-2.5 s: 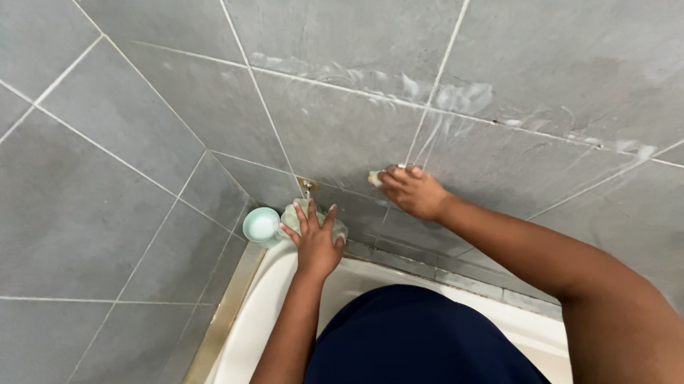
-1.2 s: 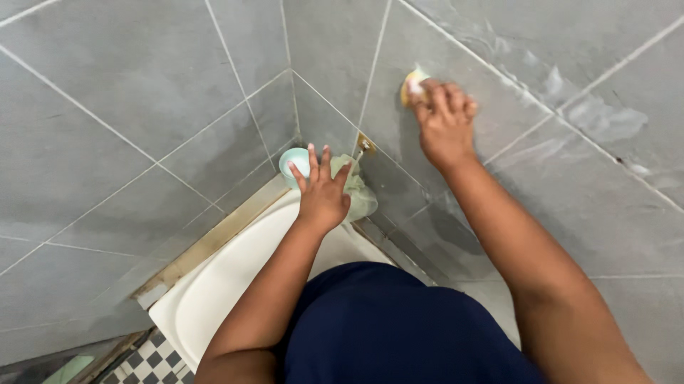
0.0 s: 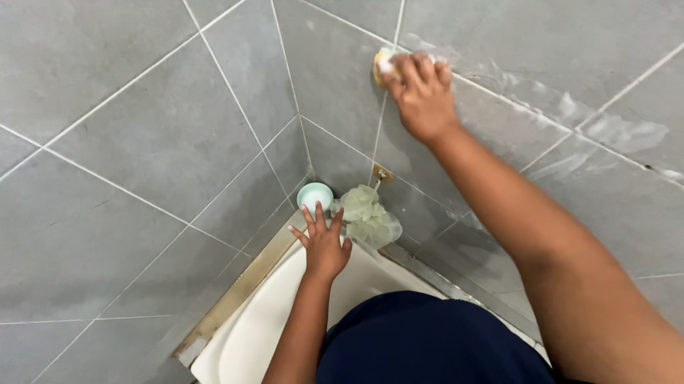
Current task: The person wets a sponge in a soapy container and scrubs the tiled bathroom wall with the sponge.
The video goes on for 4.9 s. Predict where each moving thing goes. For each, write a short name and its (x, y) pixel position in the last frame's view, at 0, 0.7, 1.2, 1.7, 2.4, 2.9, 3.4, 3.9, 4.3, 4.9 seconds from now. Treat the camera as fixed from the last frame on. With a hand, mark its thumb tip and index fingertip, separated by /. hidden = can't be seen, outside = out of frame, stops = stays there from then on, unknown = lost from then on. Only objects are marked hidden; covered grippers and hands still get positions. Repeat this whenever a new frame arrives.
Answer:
yellow soapy sponge: (384, 66) (377, 130) (432, 186) (367, 32) (325, 68) (296, 26) (322, 105) (329, 112) (343, 105) (372, 127)
left hand: (348, 242)/(340, 212) (335, 258)/(325, 232) (347, 217)/(343, 184) (168, 128)/(184, 70) (171, 128)/(191, 83) (169, 130)/(193, 87) (166, 129)/(196, 83) (163, 130)/(194, 82) (163, 130)/(189, 81) (164, 130)/(190, 86)
right hand: (401, 97)/(384, 78) (393, 146)/(385, 140) (440, 198)/(431, 188) (371, 70)/(362, 55) (335, 76)/(321, 54) (308, 50)/(297, 27) (330, 124)/(321, 109) (338, 126)/(333, 115) (350, 130)/(348, 122) (380, 147)/(378, 140)

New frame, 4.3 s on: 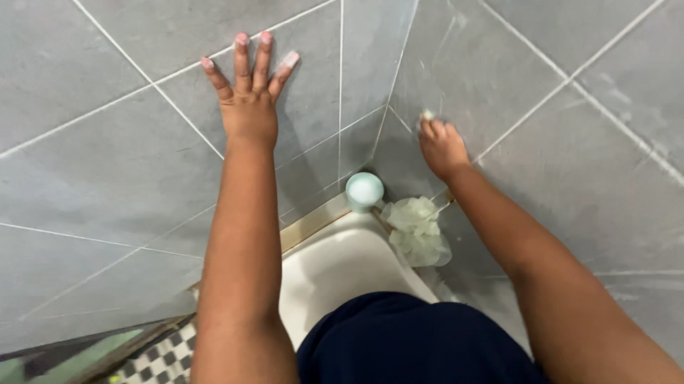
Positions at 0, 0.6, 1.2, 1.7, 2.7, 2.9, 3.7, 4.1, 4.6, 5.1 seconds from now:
yellow soapy sponge: (429, 117) (453, 150) outside (410, 47) (453, 72) (436, 142) (500, 134) (519, 145) (453, 170) (427, 149)
left hand: (251, 95)/(293, 53) (252, 95)/(291, 58) (260, 94)/(296, 53) (256, 89)/(294, 51) (265, 93)/(295, 54) (261, 96)/(293, 56) (372, 148)/(362, 103) (539, 163)/(515, 122) (456, 169)/(438, 147) (437, 145)/(421, 129)
right hand: (427, 146)/(427, 136) (455, 173)/(454, 165) (466, 33)/(463, 8) (402, 75)/(407, 61) (452, 114)/(447, 93) (441, 162)/(436, 146) (507, 186)/(495, 155) (641, 269)/(655, 242) (629, 271)/(640, 247) (605, 269)/(637, 248)

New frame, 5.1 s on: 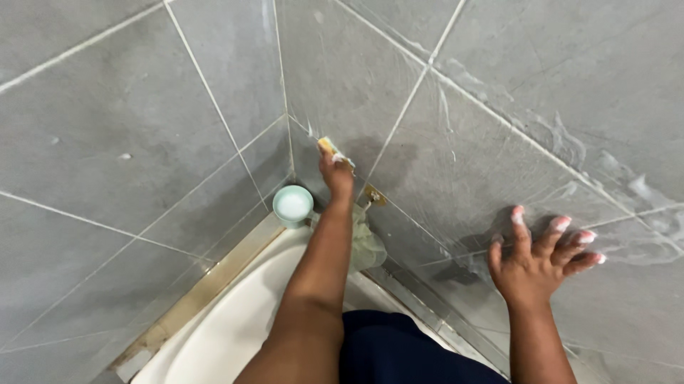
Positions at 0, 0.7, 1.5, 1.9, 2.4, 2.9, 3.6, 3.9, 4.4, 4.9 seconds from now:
yellow soapy sponge: (332, 151) (312, 86) (305, 28) (400, 53) (446, 98) (424, 121) (327, 55) (378, 97) (395, 92) (367, 110)
left hand: (341, 147)/(323, 132) (320, 111)/(307, 93) (315, 53)/(297, 15) (381, 86)/(388, 56) (415, 119)/(436, 97) (400, 136)/(416, 117) (339, 89)/(332, 70) (363, 116)/(362, 94) (378, 113)/(376, 87) (364, 130)/(363, 123)
right hand: (497, 240)/(516, 217) (493, 247)/(509, 219) (492, 251)/(502, 222) (504, 252)/(507, 219) (504, 229)/(483, 210) (494, 223)/(492, 211) (506, 208)/(490, 201) stops

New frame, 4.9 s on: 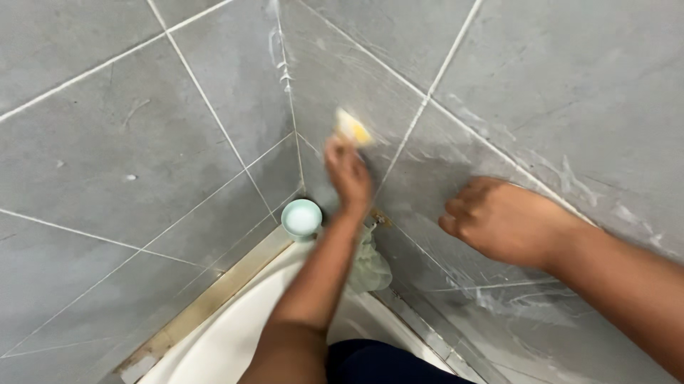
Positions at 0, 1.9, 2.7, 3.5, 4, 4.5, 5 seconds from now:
yellow soapy sponge: (352, 129) (296, 138) (349, 157) (315, 98) (298, 70) (287, 38) (296, 36)
left hand: (349, 149)/(349, 141) (300, 140)/(302, 140) (357, 187)/(346, 165) (320, 125)/(312, 97) (306, 92)/(301, 66) (297, 77)/(284, 36) (315, 76)/(302, 27)

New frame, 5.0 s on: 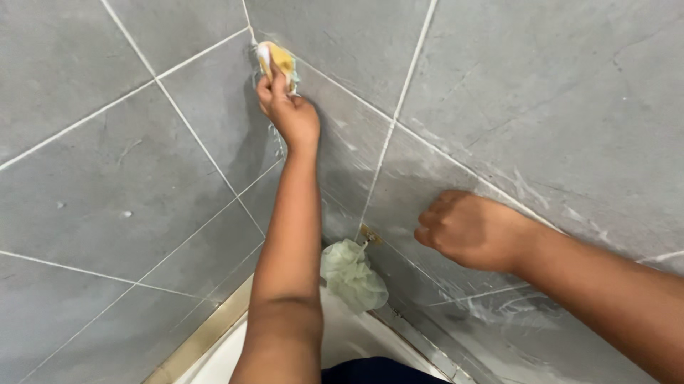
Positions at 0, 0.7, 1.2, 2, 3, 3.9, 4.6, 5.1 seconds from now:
yellow soapy sponge: (278, 64) (369, 132) (363, 144) (317, 163) (303, 150) (352, 112) (261, 53) (283, 78)
left hand: (298, 100)/(283, 56) (368, 155)/(360, 138) (357, 159)/(350, 150) (326, 187)/(321, 169) (312, 172)/(307, 155) (340, 133)/(350, 110) (279, 83)/(264, 53) (303, 115)/(293, 87)
right hand: (444, 238)/(439, 235) (437, 257)/(386, 234) (436, 259)/(383, 236) (422, 252)/(370, 232) (433, 253)/(383, 237) (435, 256)/(389, 237) stops

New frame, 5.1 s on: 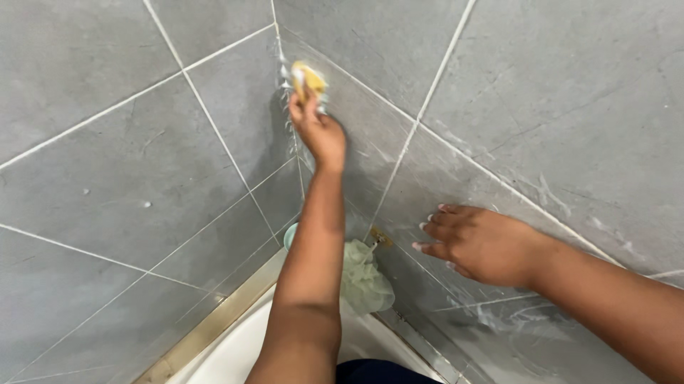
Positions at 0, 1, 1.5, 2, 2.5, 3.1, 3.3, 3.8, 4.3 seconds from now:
yellow soapy sponge: (309, 82) (337, 89) (344, 105) (332, 123) (333, 161) (340, 189) (355, 200) (349, 187) (323, 151)
left hand: (326, 118)/(319, 91) (348, 137)/(346, 99) (355, 149)/(350, 108) (346, 149)/(342, 128) (345, 175)/(337, 163) (354, 215)/(345, 194) (361, 220)/(353, 199) (351, 208)/(343, 187) (330, 176)/(326, 155)
right hand: (458, 265)/(414, 243) (454, 266)/(418, 247) (454, 270)/(419, 249) (455, 263)/(422, 246) (456, 265)/(424, 248) (447, 255)/(420, 247) (445, 257)/(419, 245) (443, 256)/(416, 246) (446, 261)/(417, 248)

